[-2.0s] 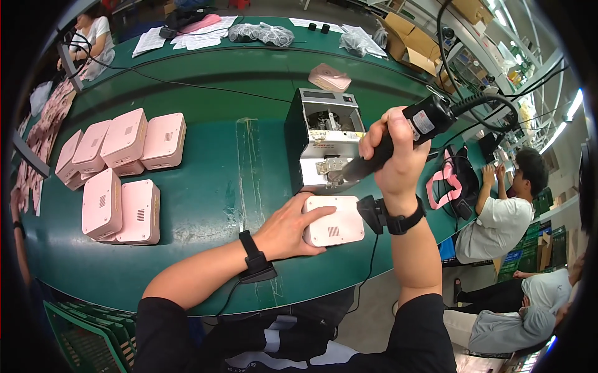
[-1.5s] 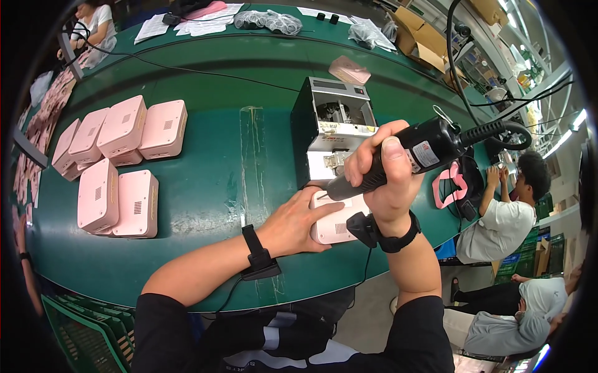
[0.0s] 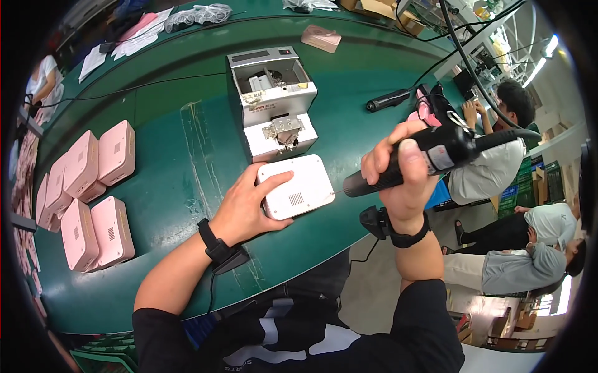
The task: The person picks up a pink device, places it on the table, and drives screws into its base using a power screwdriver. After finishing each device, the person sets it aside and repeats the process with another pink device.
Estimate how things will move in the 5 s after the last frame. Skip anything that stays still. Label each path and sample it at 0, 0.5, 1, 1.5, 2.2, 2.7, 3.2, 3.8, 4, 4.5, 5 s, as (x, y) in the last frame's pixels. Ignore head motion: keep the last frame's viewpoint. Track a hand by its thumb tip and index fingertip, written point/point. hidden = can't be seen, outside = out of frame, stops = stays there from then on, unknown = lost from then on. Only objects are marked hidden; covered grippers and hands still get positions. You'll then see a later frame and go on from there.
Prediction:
black power screwdriver: (420, 157) (405, 156) (356, 71) (409, 169) (382, 170) (351, 75) (357, 189) (328, 194) (417, 186) (398, 128) (377, 112)
pink square device: hidden (286, 185) (289, 191) (283, 186) (279, 183) (278, 192) (277, 189) (273, 188) (259, 216) (123, 218) (205, 47)
right hand: (410, 142)/(395, 135) (395, 140)/(385, 134) (341, 52)/(333, 59) (408, 161)/(385, 142) (376, 169)/(358, 149) (341, 56)/(330, 62) (373, 195)/(335, 156) (331, 203)/(312, 163) (489, 182)/(425, 139) (400, 106)/(393, 106) (369, 95)/(367, 101)

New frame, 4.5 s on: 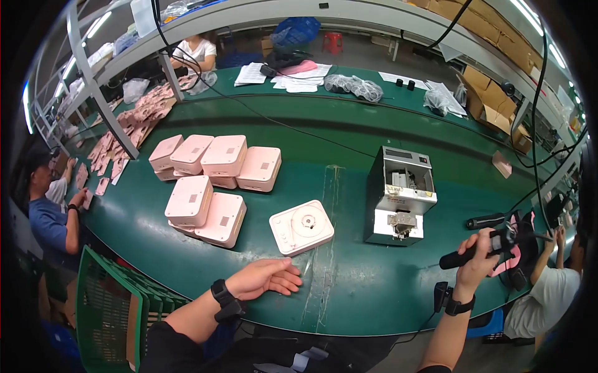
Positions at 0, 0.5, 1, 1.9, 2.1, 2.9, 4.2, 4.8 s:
black power screwdriver: (481, 250) (471, 233) (477, 254) (482, 253) (485, 251) (476, 225) (457, 204) (442, 219)
pink square device: (302, 228) (386, 150) stops
pink square device: (189, 200) (189, 200) (194, 197) (368, 290) (381, 283) (378, 272) stops
left hand: (288, 260)/(300, 271) (328, 204)/(327, 199) (220, 212)/(194, 190) (343, 309)/(370, 289) (359, 304)/(387, 277) (354, 293)/(378, 259) stops
right hand: (488, 232)/(484, 231) (470, 217)/(467, 222) (491, 236)/(485, 237) (492, 234)/(485, 238) (497, 231)/(489, 234) (474, 205)/(466, 207) (458, 185)/(448, 187) (440, 200)/(432, 201)

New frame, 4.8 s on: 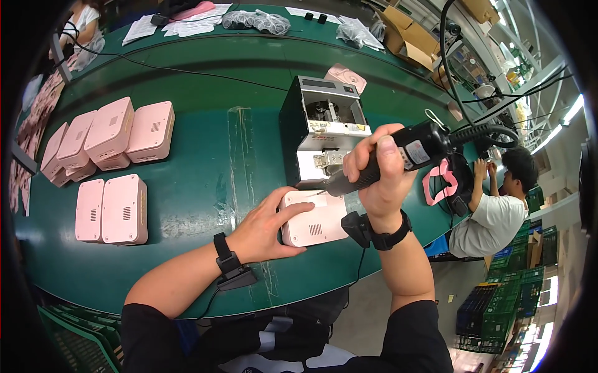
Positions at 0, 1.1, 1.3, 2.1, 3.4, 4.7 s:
black power screwdriver: (392, 158) (370, 161) (368, 161) (423, 141) (423, 199) (407, 229)
right hand: (388, 136)/(374, 137) (363, 145)/(346, 138) (358, 151)/(343, 143) (428, 114)/(407, 113) (440, 189)/(416, 180) (420, 234)/(401, 204)

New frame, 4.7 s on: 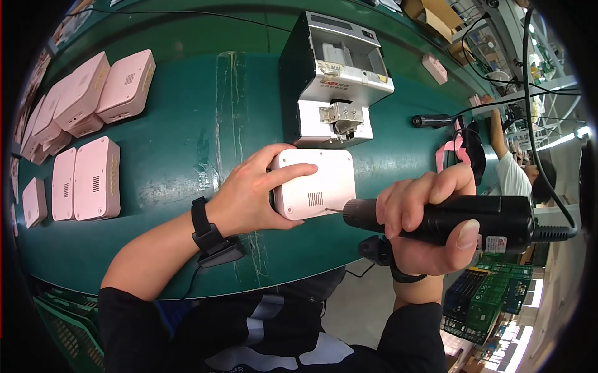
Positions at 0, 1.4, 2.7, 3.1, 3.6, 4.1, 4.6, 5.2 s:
black power screwdriver: (448, 220) (410, 234) (441, 140) (444, 149) (444, 159) (443, 147) (481, 122) (465, 125)
pink square device: (315, 183) (299, 184) (260, 242) (223, 66) outside stops
pink square device: (96, 178) (96, 178) (96, 178) (96, 178) (100, 173) (279, 222) (320, 192) (316, 184)
left hand: (294, 217)/(313, 170) (299, 217)/(317, 172) (222, 187)/(251, 180) (220, 117)/(234, 113) (138, 184)/(111, 148) (260, 252)/(287, 220) (293, 230)/(316, 179) (291, 220)/(310, 169)
right hand: (472, 234)/(438, 182) (462, 270)/(401, 178) (448, 119)/(438, 124) (453, 135)/(444, 136) (454, 142)/(445, 140) (452, 131)/(444, 131) (483, 87)/(472, 85) (460, 96)/(450, 95)

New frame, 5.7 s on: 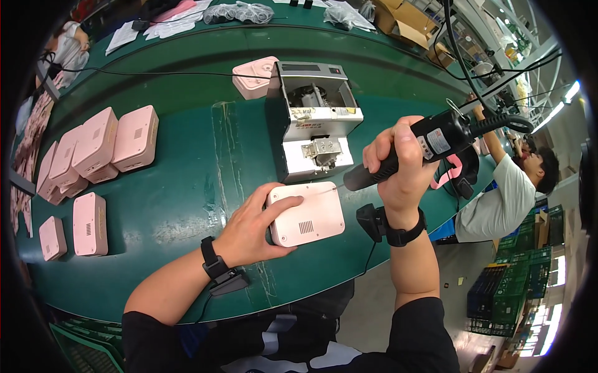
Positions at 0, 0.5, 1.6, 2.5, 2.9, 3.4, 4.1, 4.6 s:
black power screwdriver: (413, 147) (428, 129) (386, 141) (365, 141) (343, 146) (408, 132) (441, 189) (425, 202)
right hand: (400, 129)/(395, 130) (415, 101)/(405, 104) (380, 118)/(366, 124) (352, 113)/(333, 106) (315, 132)/(312, 126) (391, 107)/(381, 102) (443, 172)/(424, 163) (427, 190)/(409, 178)

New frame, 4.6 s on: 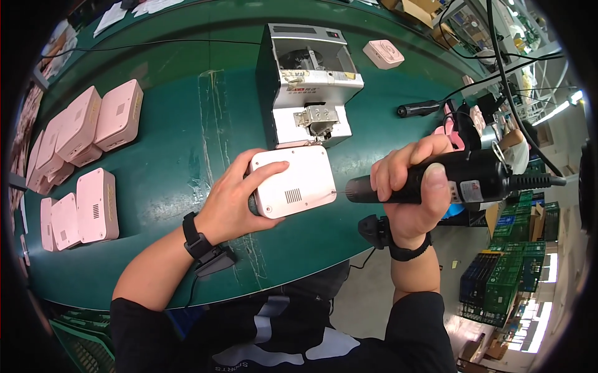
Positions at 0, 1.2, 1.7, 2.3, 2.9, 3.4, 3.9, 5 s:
black power screwdriver: (435, 181) (441, 127) (436, 117) (433, 114) (430, 191) (426, 197) (437, 205) (444, 126)
left hand: (276, 217)/(287, 166) (279, 219)/(291, 167) (278, 218)/(288, 165) (278, 218)/(288, 165) (283, 207)/(286, 195) (281, 205)/(284, 198) (291, 218)/(289, 170) (286, 221)/(293, 173)
right hand: (438, 167)/(417, 152) (455, 105)/(431, 89) (447, 94)/(424, 80) (449, 89)/(421, 77) (497, 181)/(435, 147) (491, 193)/(424, 148) (485, 200)/(436, 157) (457, 96)/(434, 85)

